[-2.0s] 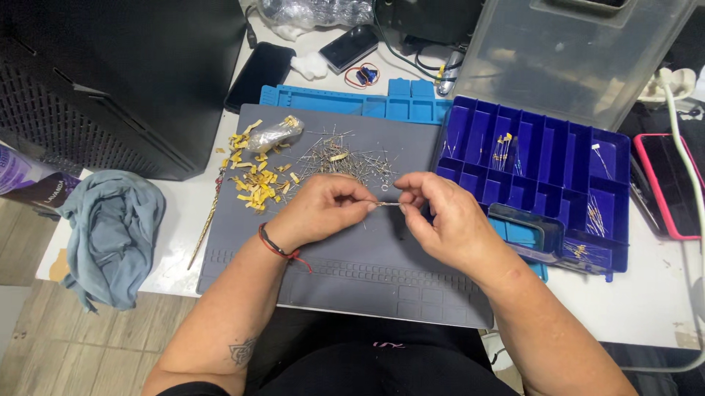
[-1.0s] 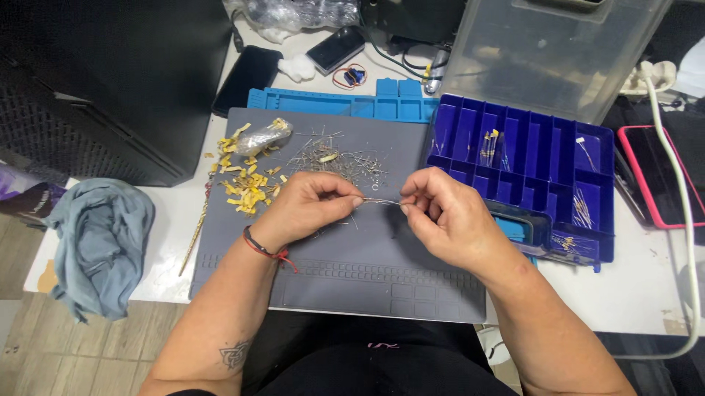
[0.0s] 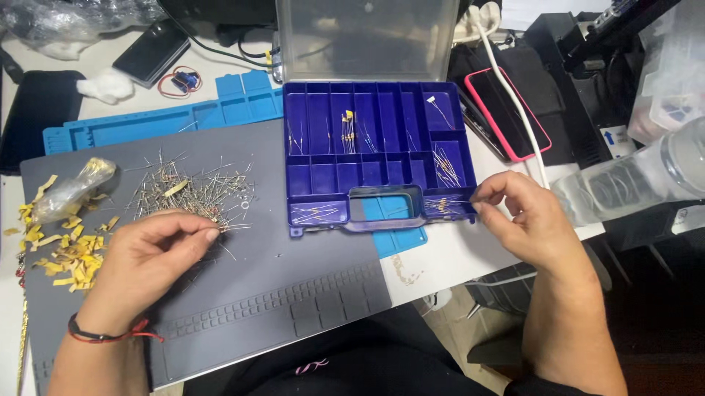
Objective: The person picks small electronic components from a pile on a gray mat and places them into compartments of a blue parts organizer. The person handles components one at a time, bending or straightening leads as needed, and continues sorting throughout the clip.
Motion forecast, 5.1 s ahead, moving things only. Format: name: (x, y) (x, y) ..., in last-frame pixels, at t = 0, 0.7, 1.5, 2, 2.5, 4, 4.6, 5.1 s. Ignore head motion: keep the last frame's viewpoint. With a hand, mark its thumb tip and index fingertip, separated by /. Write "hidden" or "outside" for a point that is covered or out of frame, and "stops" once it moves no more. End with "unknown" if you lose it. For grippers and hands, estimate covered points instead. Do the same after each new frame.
small resistor with wire leads: (231, 227) (236, 228) (269, 251) (277, 262) (292, 259) hidden hidden hidden
left hand: (213, 238)/(216, 233) (220, 238)/(221, 232) (263, 256)/(267, 251) (268, 265)/(274, 265) (270, 265)/(276, 263) (135, 203)/(142, 199) (172, 215)/(185, 210) (182, 220)/(208, 208)
right hand: (481, 208)/(478, 201) (478, 206)/(469, 198) (275, 255)/(265, 246) (283, 263)/(280, 268) (312, 255)/(311, 260) (478, 151)/(478, 162) (263, 270)/(264, 258) (248, 287)/(247, 275)

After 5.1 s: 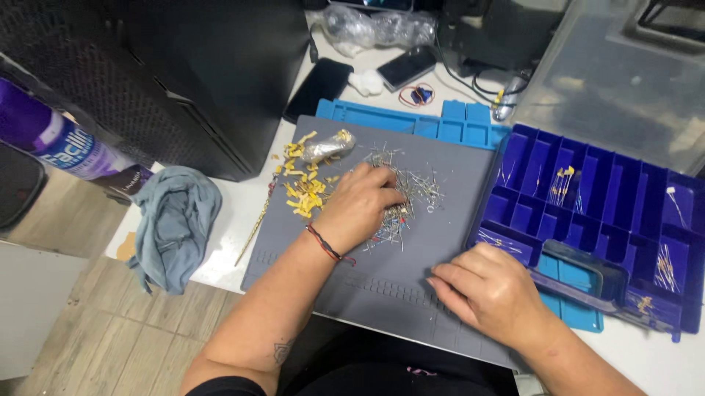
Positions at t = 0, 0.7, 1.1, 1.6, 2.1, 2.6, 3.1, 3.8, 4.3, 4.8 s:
small resistor with wire leads: hidden hidden hidden hidden (415, 202) (447, 241) (509, 253) hidden hidden hidden
small resistor with wire leads: hidden hidden hidden hidden hidden hidden hidden (449, 249) (450, 253) (479, 252)
left hand: (382, 202)/(403, 201) (388, 200)/(397, 204) (396, 203)/(399, 208) (399, 194)/(407, 196) (408, 204)/(414, 199) (434, 242)/(441, 234) (427, 240)/(434, 231) (440, 252)/(442, 241) (440, 260)/(444, 244) (435, 255)/(440, 242)
right hand: (429, 280)/(432, 270) (431, 278)/(434, 270) (431, 277)/(434, 269) (433, 277)/(436, 268) (451, 260)/(451, 252) (461, 245)/(457, 239) (530, 259)/(530, 256) (597, 282)/(611, 270) (463, 253)/(457, 248) (497, 259)/(497, 258)

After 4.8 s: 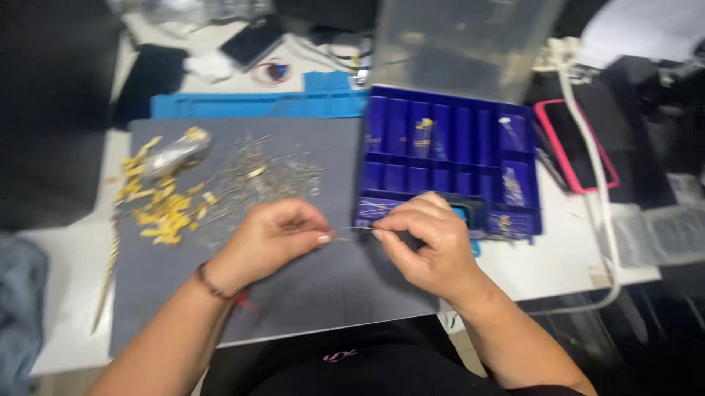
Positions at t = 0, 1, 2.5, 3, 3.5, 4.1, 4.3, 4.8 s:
small resistor with wire leads: (337, 239) (343, 243) (348, 234) (388, 222) (399, 207) (384, 207) stops
left hand: (327, 240)/(329, 225) (337, 247)/(340, 226) (335, 234)/(336, 229) (322, 218)/(321, 220) (314, 208)/(316, 206) (294, 196)/(297, 194) (279, 188)/(282, 186) (299, 207)/(304, 205)
right hand: (377, 229)/(377, 228) (395, 241)/(396, 226) (362, 235)/(363, 237) (404, 219)/(406, 220) (412, 208)/(411, 207) (401, 206)/(400, 204) (398, 207)/(399, 204) (394, 206)/(395, 204)

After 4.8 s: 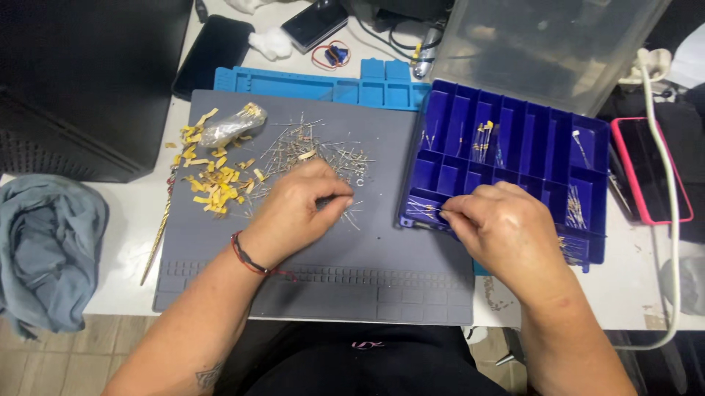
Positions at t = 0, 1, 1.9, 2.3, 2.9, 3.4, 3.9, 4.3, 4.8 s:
small resistor with wire leads: (431, 209) (431, 210) (562, 227) (570, 236) (580, 243) (566, 241) (558, 242) stops
left hand: (347, 198)/(352, 196) (354, 210)/(360, 203) (356, 210)/(358, 209) (356, 208)/(360, 203) (357, 210)/(359, 206) (357, 211)/(359, 205) (356, 210)/(358, 206) (357, 206)/(358, 203) (372, 232)/(371, 221)
right hand: (445, 210)/(446, 209) (446, 211)/(446, 211) (577, 238)/(579, 236) (584, 249)/(585, 242) (598, 256)/(601, 252) (585, 247)/(585, 242) (581, 247)/(574, 244) stops

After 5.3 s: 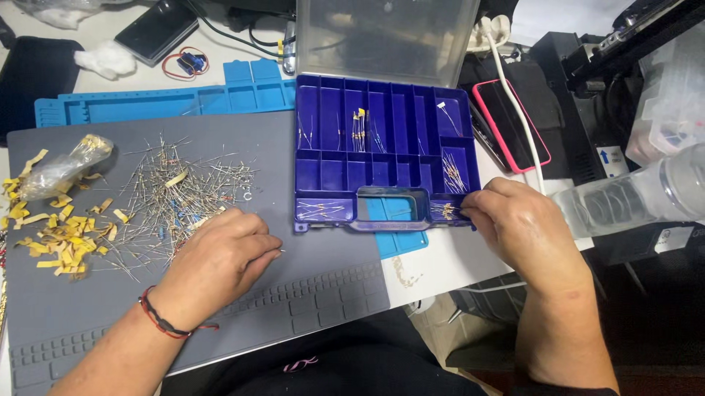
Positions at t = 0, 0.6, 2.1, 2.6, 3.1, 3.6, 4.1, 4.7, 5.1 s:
small bunch of resistors: hidden hidden hidden hidden (217, 195) (252, 209) (258, 212) (263, 216) (263, 223)
left hand: (277, 252)/(277, 248) (276, 249)/(265, 256) (252, 225)/(238, 219) (227, 209)/(221, 220) (209, 197)/(212, 189) (238, 201)/(241, 193) (248, 205)/(249, 194) (261, 218)/(259, 204) (260, 227)/(263, 223)
right hand: (467, 209)/(468, 203) (466, 209)/(467, 203) (455, 172)/(458, 173) (295, 236)/(302, 230) (272, 225)/(266, 214) (263, 230)/(253, 201) (268, 227)/(258, 211) (275, 220)/(265, 219) (273, 222)/(264, 221)

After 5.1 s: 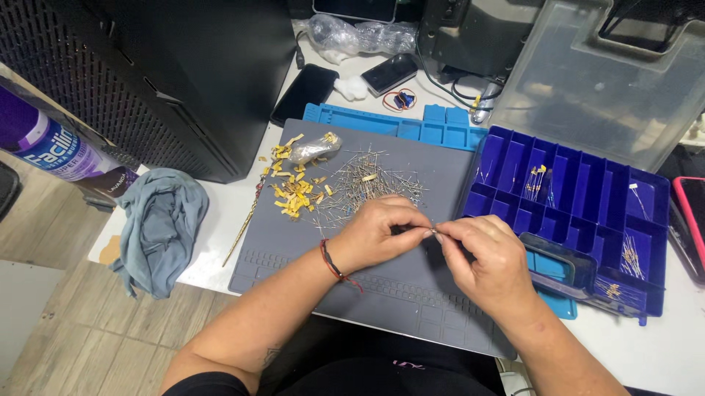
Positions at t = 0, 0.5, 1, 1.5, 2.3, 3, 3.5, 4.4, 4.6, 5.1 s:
small bunch of resistors: (433, 230) (433, 234) (434, 238) (437, 237) (434, 234) (432, 232) (437, 253) (444, 270) (445, 272) (439, 273)
left hand: (428, 233)/(431, 230) (428, 237)/(430, 232) (426, 240)/(429, 238) (426, 239)/(429, 238) (421, 238)/(422, 235) (419, 232)/(419, 234) (422, 252)/(422, 252) (427, 271)/(432, 272) (428, 271)/(427, 271) (428, 277)/(428, 277)
right hand: (442, 233)/(437, 229) (442, 237)/(440, 235) (442, 240)/(441, 238) (446, 240)/(446, 240) (449, 237)/(444, 228) (444, 237)/(438, 224) (452, 264)/(447, 244) (453, 284)/(468, 257) (447, 284)/(457, 260) (450, 279)/(446, 271)

